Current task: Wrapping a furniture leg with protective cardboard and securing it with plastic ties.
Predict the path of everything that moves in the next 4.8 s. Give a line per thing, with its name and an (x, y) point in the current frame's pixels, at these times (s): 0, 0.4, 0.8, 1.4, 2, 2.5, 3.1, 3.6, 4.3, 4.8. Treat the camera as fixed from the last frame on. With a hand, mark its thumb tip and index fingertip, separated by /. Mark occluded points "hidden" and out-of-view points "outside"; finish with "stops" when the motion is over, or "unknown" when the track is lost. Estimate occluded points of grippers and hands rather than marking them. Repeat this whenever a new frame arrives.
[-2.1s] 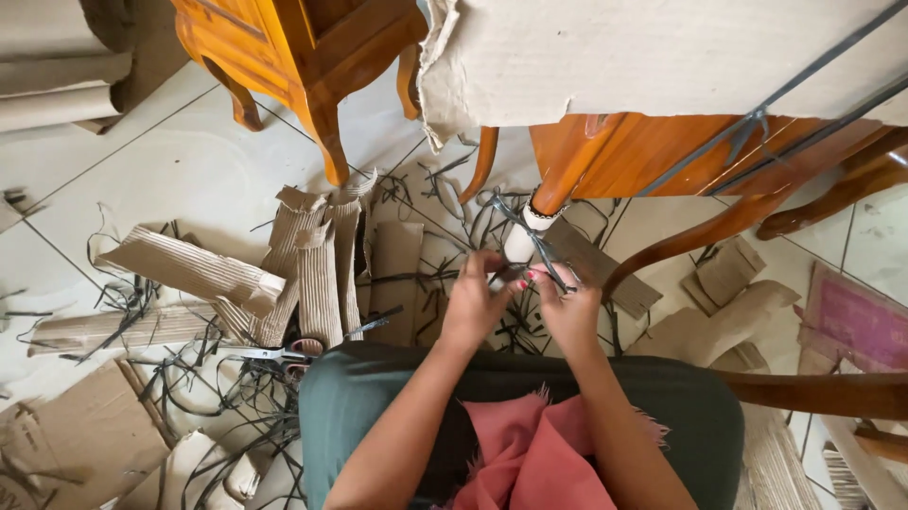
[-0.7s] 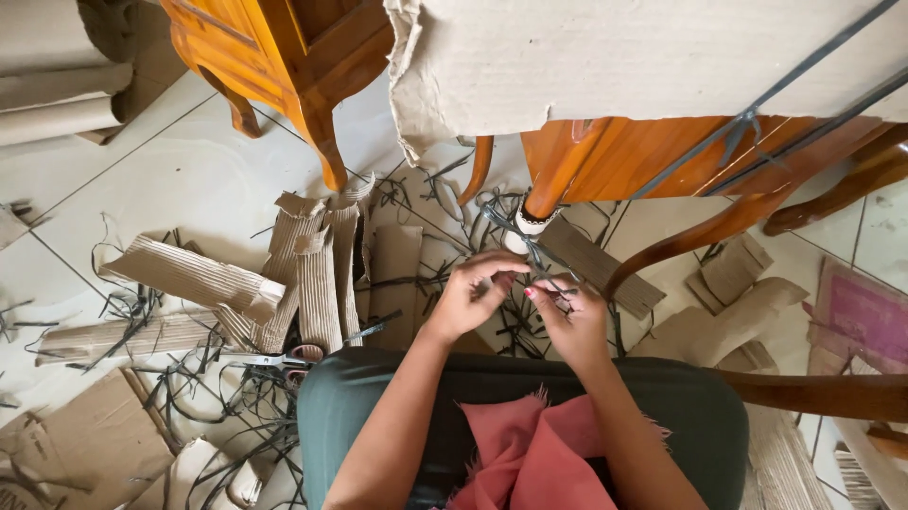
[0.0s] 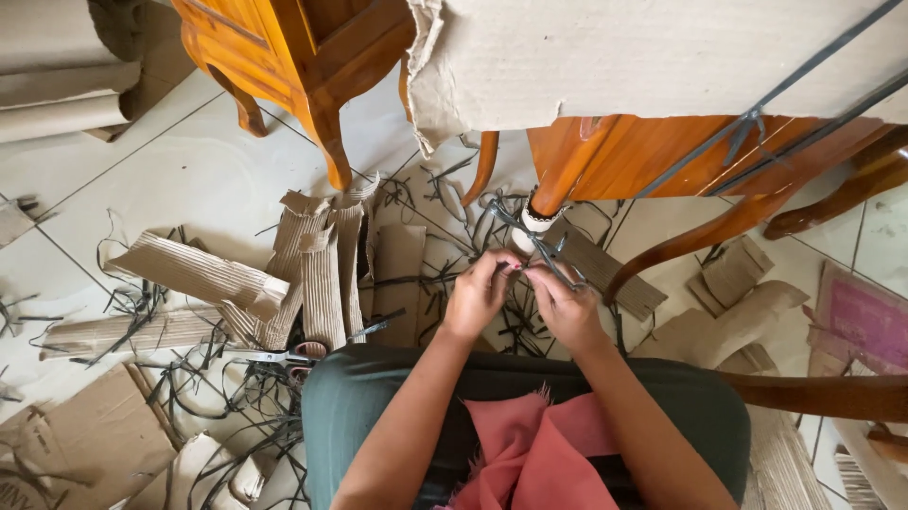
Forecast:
dark gray plastic tie: (519, 266) (499, 255) (507, 262) (512, 263) (512, 263) (509, 259) (515, 266) (511, 259) (514, 263) (504, 261)
left hand: (513, 265)/(517, 264) (480, 247)/(479, 241) (516, 267)/(490, 244) (512, 266)/(472, 234) (516, 266)/(490, 253) (515, 264)/(487, 252) (503, 267)/(475, 274) (506, 258)/(481, 254) (492, 256)/(480, 265) (477, 269)/(463, 253)
right hand: (531, 271)/(524, 270) (542, 271)/(519, 267) (533, 261)/(517, 262) (522, 271)/(523, 266) (520, 265)/(525, 257) (523, 265)/(528, 259) (525, 267)/(528, 261) (518, 269)/(524, 262) (539, 267)/(543, 263) (540, 290)/(554, 263)

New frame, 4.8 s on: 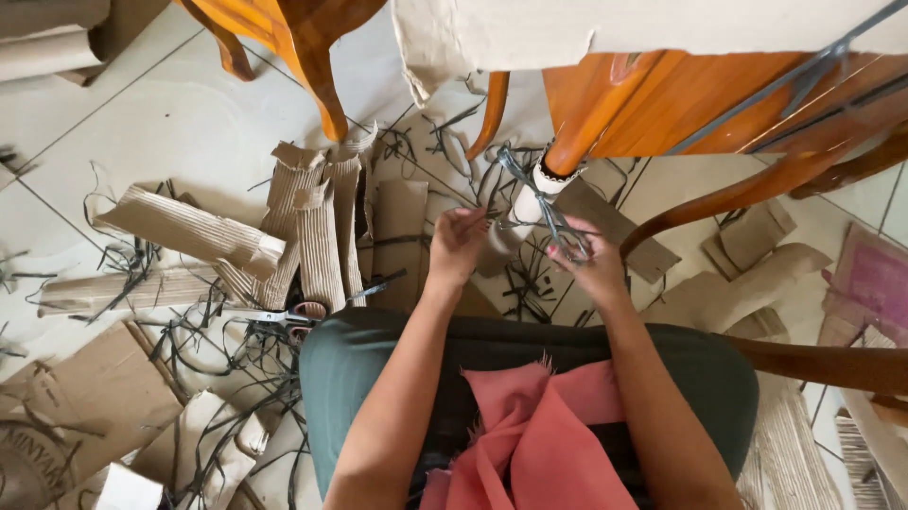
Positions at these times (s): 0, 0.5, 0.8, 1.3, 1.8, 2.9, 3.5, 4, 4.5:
dark gray plastic tie: hidden hidden (522, 278) (556, 278) (578, 279) (544, 291) (530, 285) (549, 260) (520, 254)
left hand: (482, 230)/(467, 212) (490, 261)/(481, 230) (492, 268)/(479, 242) (531, 282)/(524, 269) (535, 279)/(536, 277) (532, 293)/(531, 293) (519, 280)/(520, 281) (508, 259)/(498, 215) (513, 255)/(509, 212)
right hand: (548, 253)/(565, 224) (525, 288)/(530, 280) (529, 282)/(529, 276) (577, 282)/(576, 266) (612, 300)/(615, 288) (554, 293)/(551, 278) (540, 288)/(537, 284) (558, 257)/(591, 233) (516, 248)/(529, 229)

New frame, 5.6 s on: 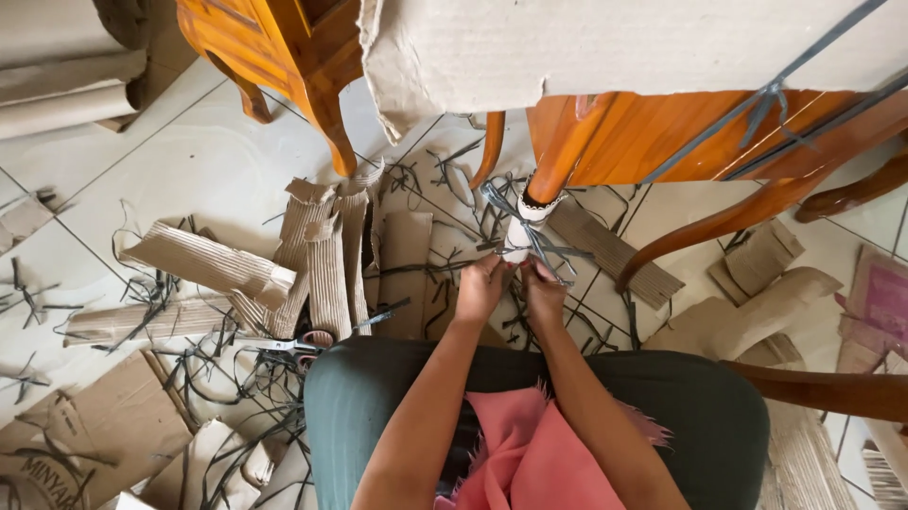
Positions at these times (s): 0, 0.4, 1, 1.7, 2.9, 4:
left hand: (503, 264)/(508, 254) (501, 257)/(510, 254) (526, 272)/(516, 252) (525, 254)/(509, 244) (524, 264)/(527, 226) (480, 278)/(481, 281)
right hand: (524, 263)/(525, 261) (518, 254)/(520, 257) (516, 257)/(523, 266) (551, 265)/(555, 264) (504, 265)/(508, 253) (509, 259)/(518, 253)

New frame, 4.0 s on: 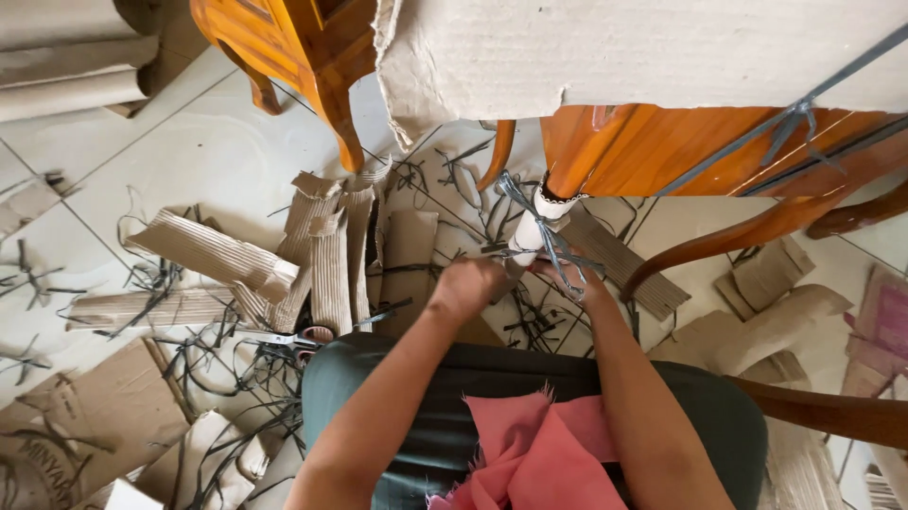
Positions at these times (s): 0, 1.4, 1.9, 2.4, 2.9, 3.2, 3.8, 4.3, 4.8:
dark gray plastic tie: (516, 269) (551, 280) (551, 281) (546, 280) (530, 287) (531, 292) (532, 283) stops
left hand: (488, 282)/(489, 285) (540, 282)/(545, 281) (535, 273)/(543, 277) (522, 272)/(524, 276) (532, 280)/(537, 285) (524, 292)/(529, 298) (524, 281)/(536, 286) (503, 273)/(509, 276) (510, 277)/(510, 272)
right hand: (518, 265)/(527, 259) (555, 284)/(557, 272) (565, 288)/(565, 285) (561, 292)/(558, 290) (540, 267)/(536, 277) (530, 266)/(532, 273) (527, 268)/(529, 269) (553, 284)/(541, 293) (565, 277)/(559, 283)

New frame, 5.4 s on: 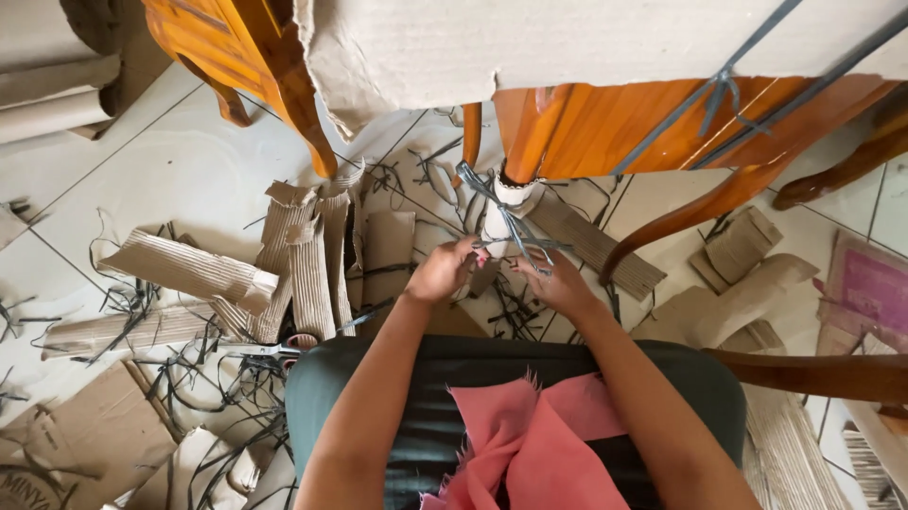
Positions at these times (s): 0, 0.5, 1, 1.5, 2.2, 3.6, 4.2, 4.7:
dark gray plastic tie: (501, 262) (499, 270) (496, 282) (488, 284) (491, 269) (490, 266) (488, 262) (480, 258)
left hand: (476, 257)/(481, 258) (485, 268)/(483, 257) (502, 270)/(498, 259) (501, 271)/(496, 276) (492, 271)/(490, 272) (484, 269)/(459, 245) (471, 261)/(449, 252) (480, 344)/(473, 332)
right hand: (522, 262)/(518, 266) (520, 282)/(515, 281) (501, 301)/(490, 298) (487, 290)/(481, 271) (495, 273)/(491, 272) (506, 270)/(496, 266) (514, 264)/(510, 259) (523, 321)/(523, 316)

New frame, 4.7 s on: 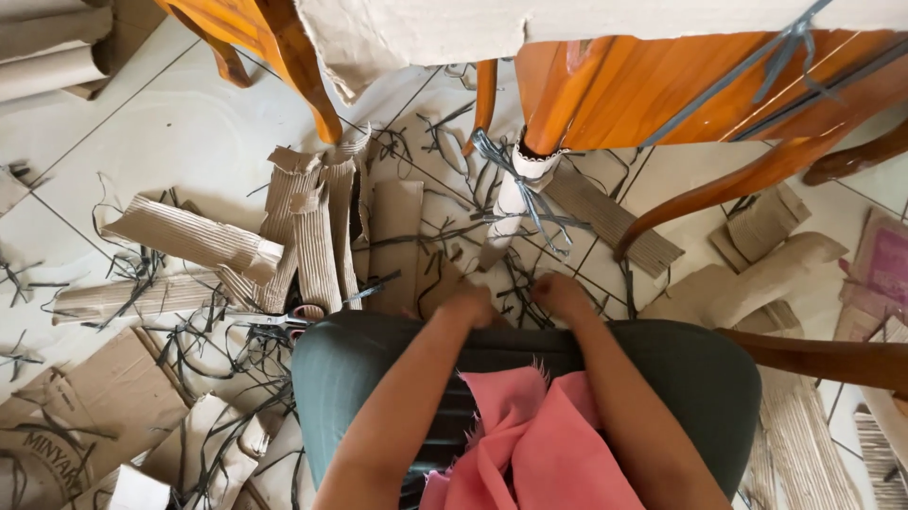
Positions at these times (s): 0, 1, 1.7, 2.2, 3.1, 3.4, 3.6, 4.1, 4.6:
dark gray plastic tie: hidden (386, 285) (496, 262) (500, 261) (517, 256) (517, 262) (525, 260) (496, 262) (510, 267)
left hand: (490, 318)/(483, 305) (488, 354)/(486, 351) (483, 238)/(482, 240) (511, 263)/(512, 273) (506, 251)/(503, 249) (522, 265)/(522, 261) (539, 267)/(534, 258) (441, 226)/(451, 222) (437, 223)/(447, 221)
right hand: (533, 295)/(534, 289) (414, 280)/(406, 280) (526, 296)/(518, 293) (510, 290)/(512, 264) (528, 269)/(530, 258) (518, 253)/(526, 247) (526, 252)/(531, 247) (524, 297)/(534, 279) (582, 269)/(582, 267)

